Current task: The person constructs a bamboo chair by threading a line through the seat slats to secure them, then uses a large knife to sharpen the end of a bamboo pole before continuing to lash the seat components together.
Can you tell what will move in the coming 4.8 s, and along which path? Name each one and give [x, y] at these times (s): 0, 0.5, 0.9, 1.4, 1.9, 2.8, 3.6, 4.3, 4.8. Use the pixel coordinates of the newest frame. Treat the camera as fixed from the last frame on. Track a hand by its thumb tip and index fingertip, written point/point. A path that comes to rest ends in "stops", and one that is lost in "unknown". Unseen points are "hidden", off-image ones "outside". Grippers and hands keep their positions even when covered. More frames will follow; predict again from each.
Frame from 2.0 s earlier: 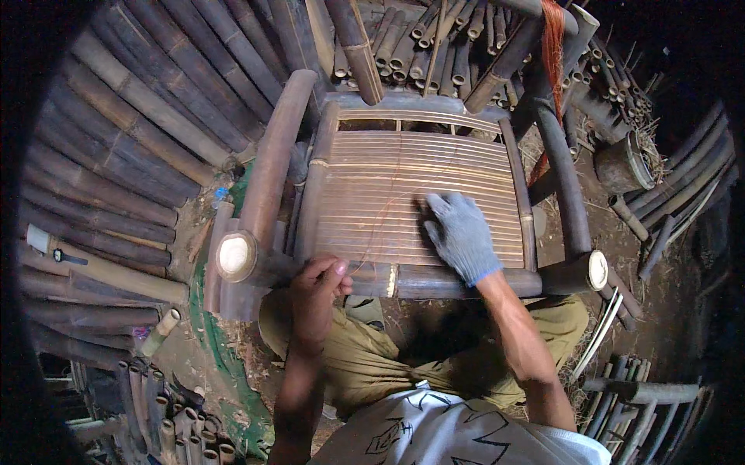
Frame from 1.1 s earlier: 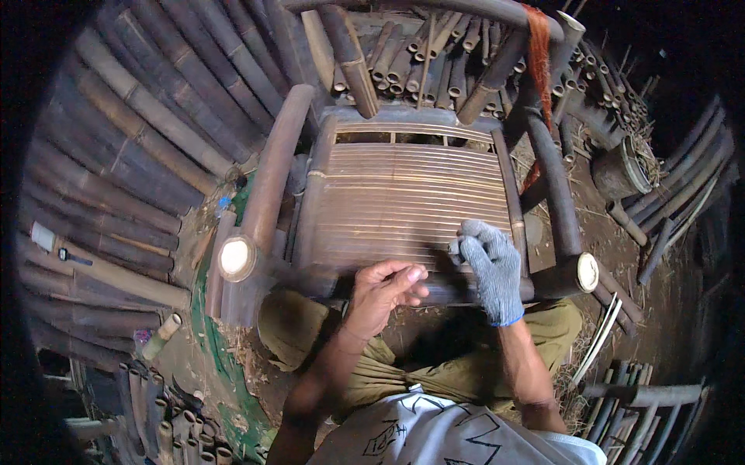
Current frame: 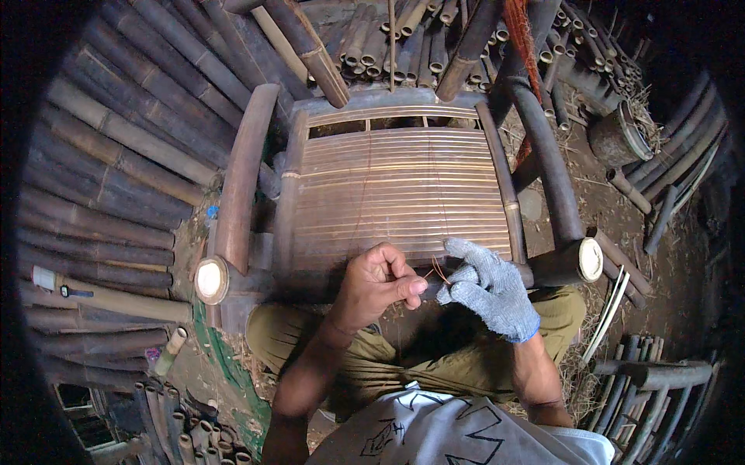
thin orange lashing line: [440, 271] [442, 268] [432, 280] [456, 273] [475, 270] [484, 252] [486, 243] [423, 357] [449, 330]
left hand: [418, 284]/[405, 273] [424, 289]/[405, 257] [432, 289]/[418, 261] [318, 315]/[315, 297] [367, 375]/[356, 359] [417, 359]/[395, 320] [416, 352]/[405, 356] [411, 370]/[406, 371] [439, 348]/[437, 344]
right hand: [451, 288]/[450, 246] [454, 280]/[449, 247] [437, 287]/[431, 286] [469, 266]/[465, 272] [494, 248]/[487, 254] [506, 236]/[496, 235] [504, 245]/[500, 227] [498, 241]/[512, 215] [450, 377]/[454, 350]

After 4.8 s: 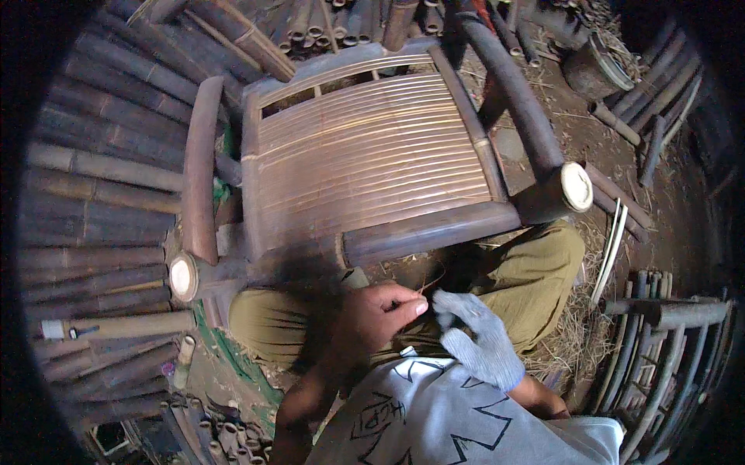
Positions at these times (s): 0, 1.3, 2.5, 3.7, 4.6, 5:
thin orange lashing line: [432, 285] [457, 265] [416, 289] [411, 316] [393, 258] [374, 224]
left hand: [423, 307]/[422, 302] [379, 351]/[369, 322] [418, 294]/[434, 311] [393, 274]/[416, 276] [350, 153]/[384, 152] [312, 118]/[349, 114]
right hand: [441, 337]/[440, 306] [420, 302]/[418, 305] [440, 289]/[436, 260] [419, 348]/[422, 348] stops

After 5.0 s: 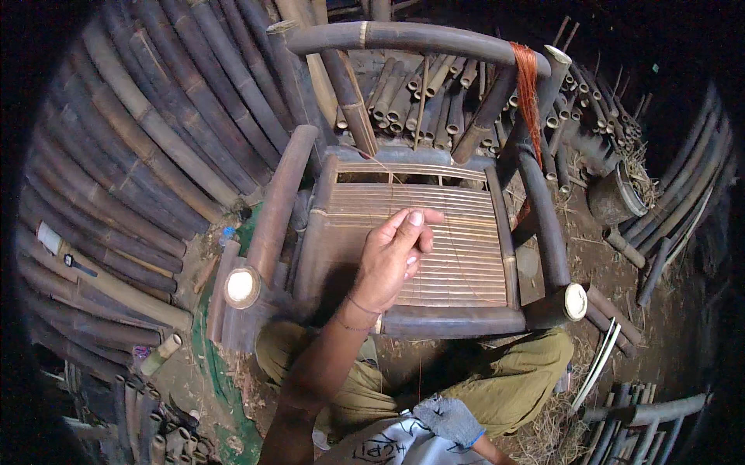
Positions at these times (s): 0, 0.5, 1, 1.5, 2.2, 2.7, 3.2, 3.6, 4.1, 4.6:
thin orange lashing line: [420, 302] [409, 274] [405, 260] [406, 266] [460, 277] [429, 341] [492, 305] [519, 325] [503, 339] [475, 343]
left hand: [417, 214]/[438, 218] [392, 170]/[418, 173] [380, 149]/[409, 159] [374, 156]/[398, 175] [459, 281]/[445, 307] [420, 351]/[421, 361] [299, 363]/[305, 361] [336, 350]/[338, 347] [475, 336]/[483, 335] [462, 340]/[468, 337]
right hand: [417, 412]/[417, 414] [418, 409]/[419, 412] [419, 405]/[422, 414] [423, 405]/[430, 410] [459, 289]/[456, 262] [431, 351]/[433, 347] [518, 346]/[525, 329] [531, 348]/[538, 331] [526, 331]/[529, 326] [474, 354]/[475, 350]

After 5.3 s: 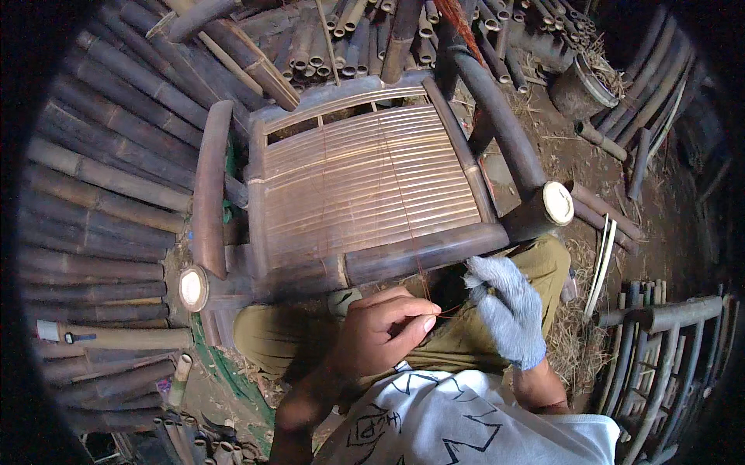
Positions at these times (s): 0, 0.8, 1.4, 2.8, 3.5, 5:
thin orange lashing line: [427, 293] [422, 325] [418, 294] [442, 315] [423, 295] [441, 293]
left hand: [429, 320]/[434, 311] [412, 339]/[417, 326] [411, 306]/[412, 297] [427, 332]/[433, 319] [417, 308]/[416, 299] [425, 311]/[423, 304]
right hand: [474, 303]/[469, 266] [426, 346]/[431, 341] [420, 306]/[421, 291] [450, 329]/[461, 326] [426, 305]/[430, 290] [456, 280]/[466, 275]

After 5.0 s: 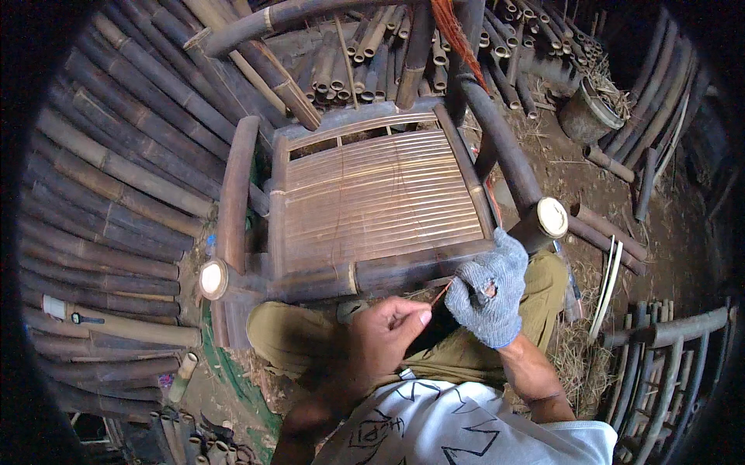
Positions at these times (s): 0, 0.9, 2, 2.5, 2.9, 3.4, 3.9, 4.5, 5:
thin orange lashing line: [440, 295] [402, 209] [379, 117] [459, 86] [542, 152] [409, 122] [341, 65] [399, 131] [407, 165]
left hand: [425, 312]/[424, 307] [341, 128]/[340, 134] [378, 117]/[381, 126] [377, 126]/[376, 128] [374, 134]/[374, 137] [390, 142]/[387, 149] [385, 144]/[384, 149] [391, 143]/[387, 150] [338, 150]/[334, 152]
right hand: [454, 283]/[463, 278] [447, 66]/[448, 67] [388, 139]/[389, 136] [604, 67]/[596, 73] unknown

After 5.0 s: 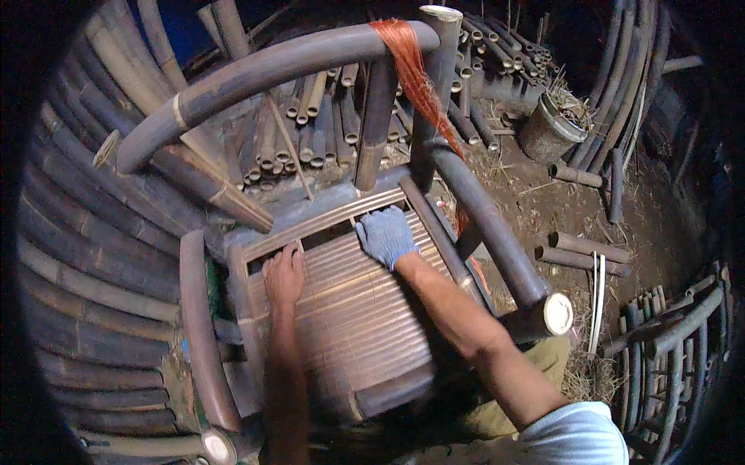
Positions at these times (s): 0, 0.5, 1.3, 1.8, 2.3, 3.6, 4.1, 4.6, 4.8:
thin orange lashing line: [390, 296] [390, 296] hidden hidden hidden [390, 175] [337, 209] [365, 206] [359, 223]
left hand: [297, 256]/[294, 257] [294, 263]/[287, 261] [342, 234]/[334, 240] [292, 253]/[282, 257] [285, 258]/[284, 267] [319, 207]/[318, 211] [350, 207]/[345, 210] [335, 232]/[331, 243] [346, 230]/[341, 244]
right hand: [357, 225]/[368, 227] [358, 230]/[367, 235] [370, 215]/[380, 219] [366, 217]/[377, 221] [369, 219]/[380, 221] [417, 156]/[428, 165] [335, 203]/[323, 180] [413, 164]/[413, 165] [386, 193]/[387, 193]

